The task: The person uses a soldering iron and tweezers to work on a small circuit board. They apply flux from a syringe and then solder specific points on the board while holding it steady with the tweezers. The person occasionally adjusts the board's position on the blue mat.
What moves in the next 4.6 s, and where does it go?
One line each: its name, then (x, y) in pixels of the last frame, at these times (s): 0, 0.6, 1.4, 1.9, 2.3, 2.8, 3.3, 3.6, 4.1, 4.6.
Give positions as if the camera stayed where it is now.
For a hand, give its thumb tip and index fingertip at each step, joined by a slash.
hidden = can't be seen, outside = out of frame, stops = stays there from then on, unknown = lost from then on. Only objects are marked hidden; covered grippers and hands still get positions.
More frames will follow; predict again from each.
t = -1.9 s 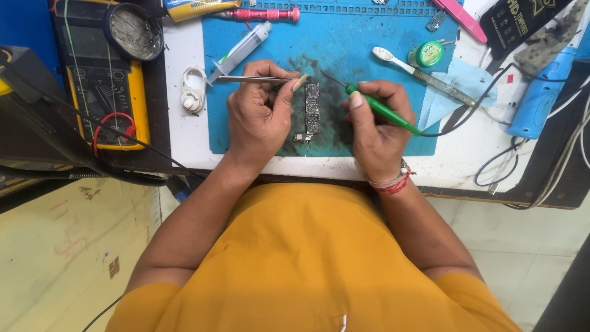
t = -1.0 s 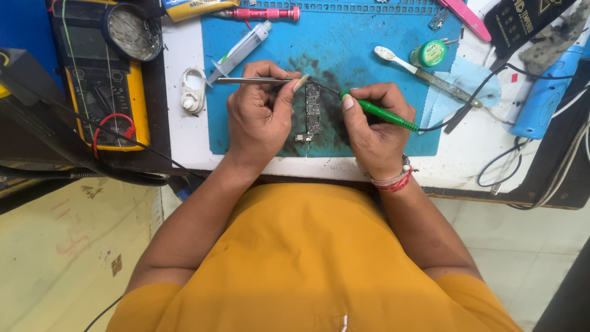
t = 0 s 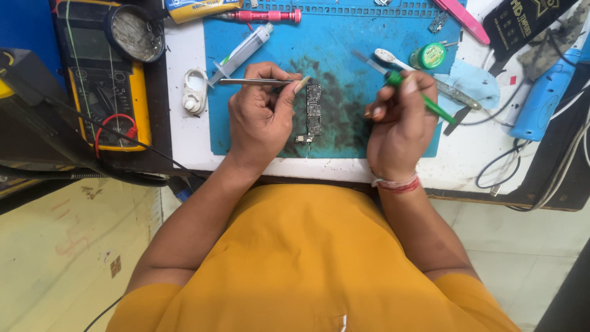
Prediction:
green soldering iron: (415, 94) (467, 64) (546, 61) (522, 90) (507, 76) (463, 63) (378, 109) (374, 115) stops
metal tweezers: (260, 82) (261, 95) (355, 131) (348, 126) (352, 118) (282, 108) (254, 116) (259, 103) (258, 94) (267, 92)
left hand: (297, 83)/(284, 75) (294, 107)/(303, 113) (410, 201)/(372, 173) (417, 198)/(372, 155) (415, 201)/(376, 153) (300, 134)/(311, 124) (274, 99)/(271, 80) (291, 101)/(288, 80) (297, 87)/(296, 77) (301, 86)/(300, 80)
right hand: (412, 83)/(407, 79) (504, 89)/(465, 54) (570, 143)/outside (504, 128)/(561, 56) (501, 121)/(522, 59) (476, 73)/(467, 48) (361, 101)/(368, 92) (356, 104)/(362, 100) (350, 105)/(358, 106) (349, 104)/(358, 104)

